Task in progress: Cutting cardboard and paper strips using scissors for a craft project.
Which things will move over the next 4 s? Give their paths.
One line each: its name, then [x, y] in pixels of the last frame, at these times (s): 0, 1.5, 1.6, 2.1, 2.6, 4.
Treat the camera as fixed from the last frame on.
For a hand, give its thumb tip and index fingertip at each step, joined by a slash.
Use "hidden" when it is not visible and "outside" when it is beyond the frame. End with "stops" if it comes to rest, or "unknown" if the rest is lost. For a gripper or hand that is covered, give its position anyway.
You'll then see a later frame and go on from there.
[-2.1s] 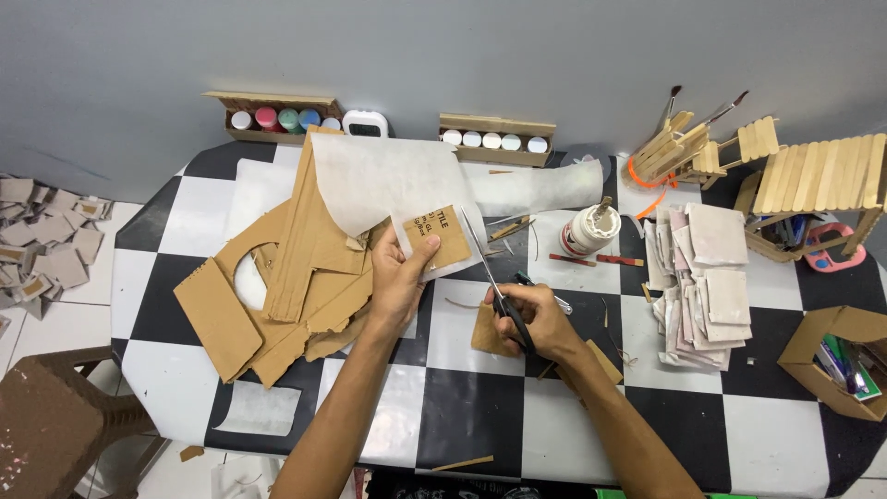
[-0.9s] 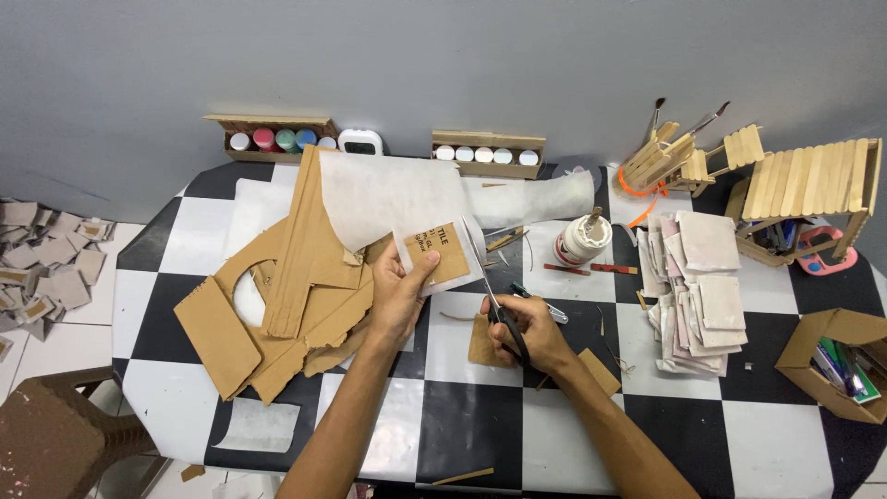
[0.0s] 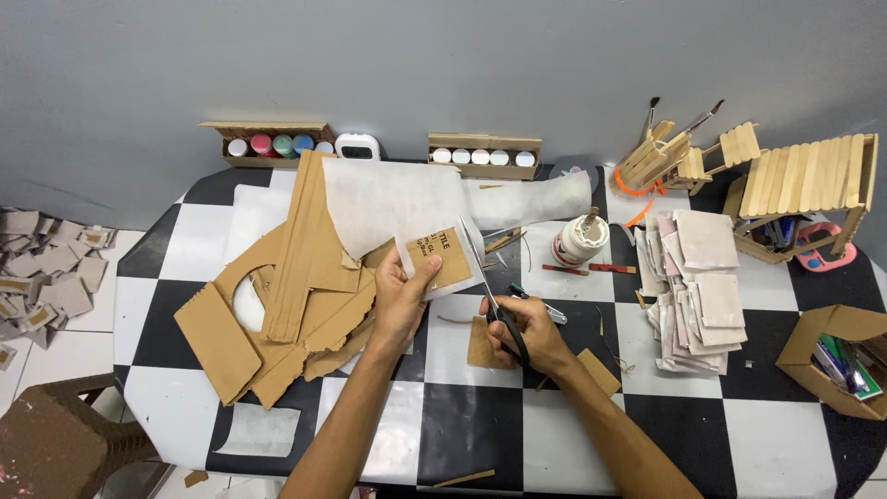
black-handled scissors: [493, 308] [494, 304] [495, 304] [496, 302] [494, 300] [525, 254]
printed cardboard square with white backing: [438, 258] [443, 261] [443, 262] [448, 263] [446, 262] [450, 281]
wide white paper sheet: [388, 200] [399, 205] [398, 205] [403, 205] [403, 203] [414, 223]
narrow white paper strip: [532, 201] [536, 199] [536, 199] [537, 199] [539, 198] [558, 208]
left hand: [441, 257]/[428, 239] [448, 261]/[435, 240] [447, 260]/[433, 241] [451, 262]/[439, 243] [449, 261]/[437, 241] [453, 280]/[437, 237]
right hand: [482, 327]/[479, 325] [481, 317]/[479, 318] [479, 317]/[479, 318] [482, 313]/[480, 317] [481, 313]/[477, 313] [481, 283]/[504, 248]

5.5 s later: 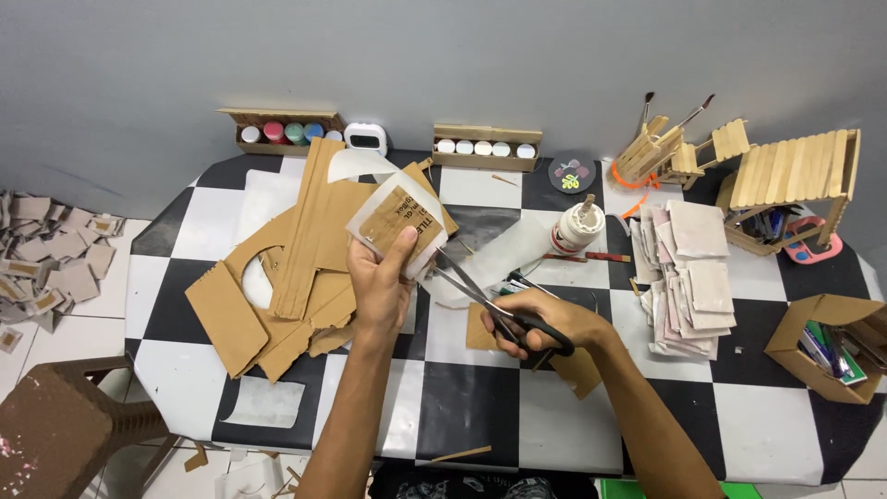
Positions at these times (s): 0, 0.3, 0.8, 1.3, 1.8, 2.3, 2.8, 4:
black-handled scissors: [493, 309] [517, 299] [501, 294] [522, 300] [544, 284] [527, 299] [542, 276] [497, 286]
printed cardboard square with white backing: [399, 226] [381, 218] [401, 219] [410, 199] [458, 178] [459, 181] [447, 184] [422, 177]
wide white paper sheet: [360, 165] [351, 149] [373, 159] [379, 138] [423, 122] [470, 90] [434, 106] [470, 160]
narrow white paper strip: [502, 258] [505, 263] [508, 263] [512, 273] [506, 271] [532, 255] [506, 275] [527, 252]
left hand: [413, 227]/[393, 210] [393, 221]/[372, 207] [417, 224]/[400, 205] [425, 206]/[413, 189] [472, 187]/[454, 164] [468, 189]/[449, 153] [455, 194]/[433, 151] [418, 181]/[424, 184]
right hand: [529, 345]/[494, 340] [577, 337]/[522, 336] [550, 324]/[497, 323] [584, 340]/[521, 335] [587, 323]/[542, 310] [586, 338]/[534, 338] [566, 324]/[541, 311] [540, 335]/[486, 323]

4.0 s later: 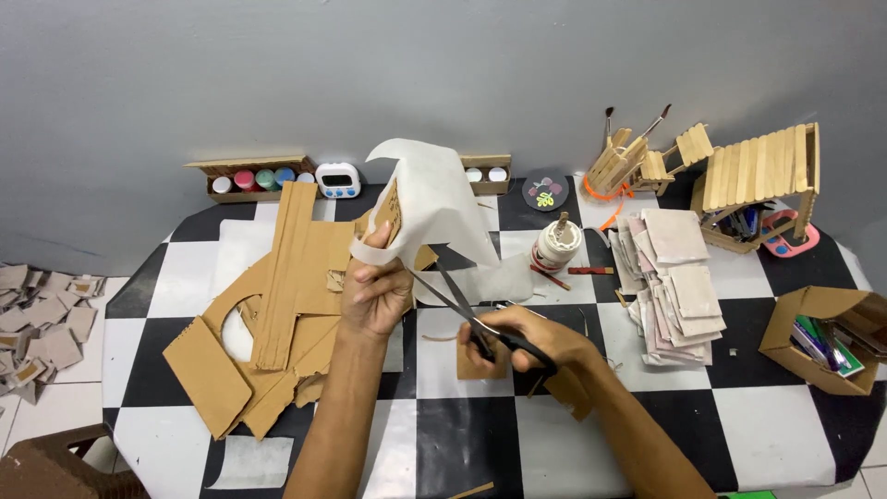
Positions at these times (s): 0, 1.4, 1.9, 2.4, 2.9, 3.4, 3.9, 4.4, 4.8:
black-handled scissors: [474, 320] [483, 307] [462, 303] [463, 305] [467, 307] [469, 307] [476, 307] stops
printed cardboard square with white backing: [388, 216] [355, 251] [363, 263] [381, 273] [385, 275] [389, 278] [393, 281] stops
wide white paper sheet: [434, 194] [389, 223] [401, 239] [408, 230] stops
left hand: [385, 220]/[389, 223] [358, 260]/[356, 280] [394, 248]/[381, 271] [394, 278]/[364, 252] [398, 282]/[364, 246] [401, 284]/[359, 253] [403, 286]/[369, 257] stops
right hand: [520, 370]/[469, 358] [527, 340]/[491, 339] [490, 329]/[464, 333] [488, 339]/[466, 333] [484, 344]/[457, 327] [482, 347]/[459, 329] [491, 348]/[481, 335] [486, 349]/[483, 337] [483, 340]/[480, 334]

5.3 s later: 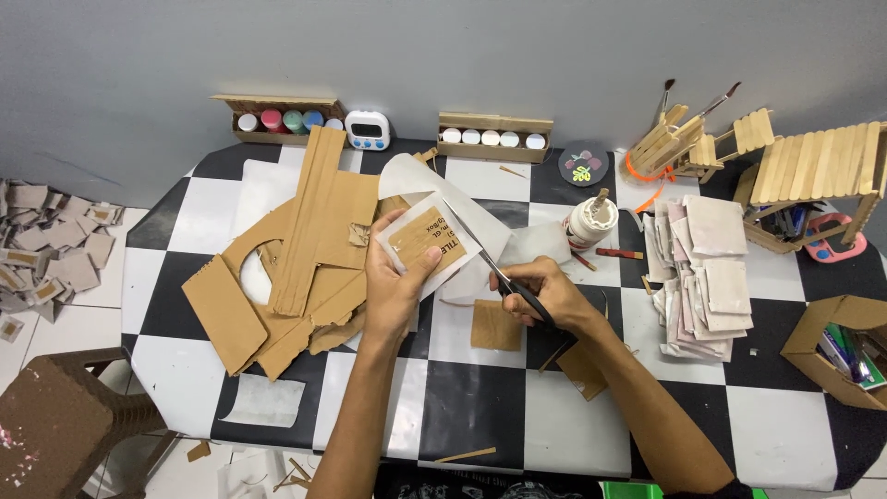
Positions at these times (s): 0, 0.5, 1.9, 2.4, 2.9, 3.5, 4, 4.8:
black-handled scissors: [502, 277] [504, 274] [493, 274] [491, 279] [466, 308] [496, 295] stops
printed cardboard square with white backing: [427, 244] [437, 249] [437, 262] [431, 267] [405, 250] [494, 217] [511, 232] [525, 234]
wide white paper sheet: [446, 194] [443, 189] [441, 194] [438, 199] [453, 226] [407, 210] [411, 206] [437, 207]
left hand: [440, 252]/[401, 210] [451, 258]/[415, 216] [449, 270]/[413, 224] [443, 278]/[408, 233] [418, 260]/[375, 214] [509, 238]/[469, 189] [499, 235]/[490, 209] [444, 204]/[457, 243]
right hand: [498, 306]/[492, 298] [498, 301]/[495, 297] [492, 290]/[483, 291] [479, 299]/[478, 298] [487, 325]/[474, 302] [522, 223]/[524, 215] [531, 226]/[533, 215] [534, 238]/[534, 226]

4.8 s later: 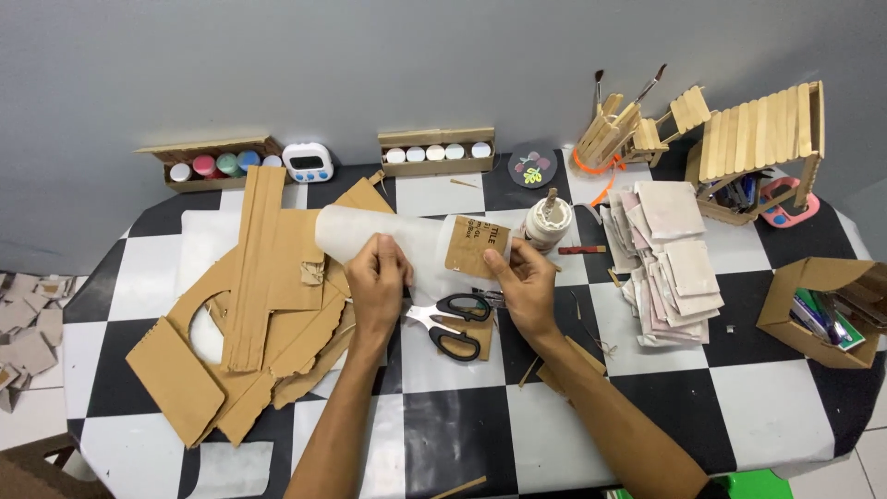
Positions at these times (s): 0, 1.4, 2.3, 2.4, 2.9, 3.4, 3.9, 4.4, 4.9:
printed cardboard square with white backing: [477, 247] [509, 239] [506, 237] [505, 237] [502, 240] [488, 228] [479, 214] [477, 219] [475, 225]
wide white paper sheet: [381, 233] [362, 238] [395, 259] [406, 282] [349, 309] stops
left hand: [385, 230]/[406, 268] [290, 241]/[285, 257] [407, 289]/[412, 253] [403, 280]/[412, 262] [389, 234]/[397, 259] [407, 224]/[426, 251] [431, 206]/[438, 210] [412, 211]/[418, 251] [404, 224]/[427, 259]
right hand: [487, 249]/[485, 237] [529, 242]/[523, 236] [518, 235]/[521, 218] [515, 237]/[522, 218] [514, 239]/[520, 221] [502, 225]/[506, 210] [496, 209]/[498, 193] [492, 214]/[492, 201] [490, 220]/[491, 207]

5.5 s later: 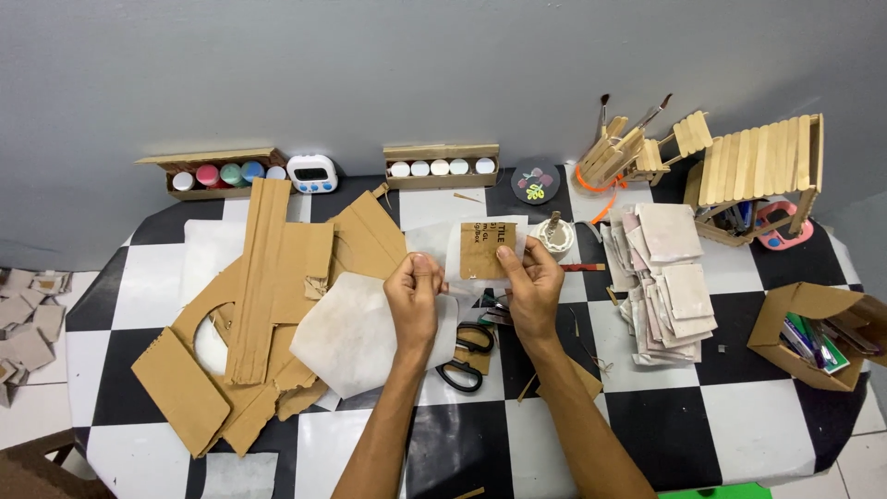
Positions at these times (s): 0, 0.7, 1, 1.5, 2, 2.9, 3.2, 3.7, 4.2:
printed cardboard square with white backing: [486, 251] [479, 256] [466, 247] [505, 245] [512, 241] [495, 273] [489, 284] [482, 283] [498, 254]
left hand: [419, 250]/[441, 280] [480, 255]/[472, 238] [461, 251]/[449, 228] [431, 247]/[437, 244] [422, 245]/[442, 274] [492, 276]/[493, 244] [491, 287]/[489, 273] [414, 251]/[422, 289] [454, 247]/[453, 229]
right hand: [503, 246]/[504, 234] [504, 256]/[505, 239] [576, 248]/[545, 281] [514, 237]/[517, 230] [528, 233]/[522, 232] [509, 265]/[491, 204] [502, 223]/[496, 199] [485, 289]/[504, 251] [499, 256]/[507, 231]

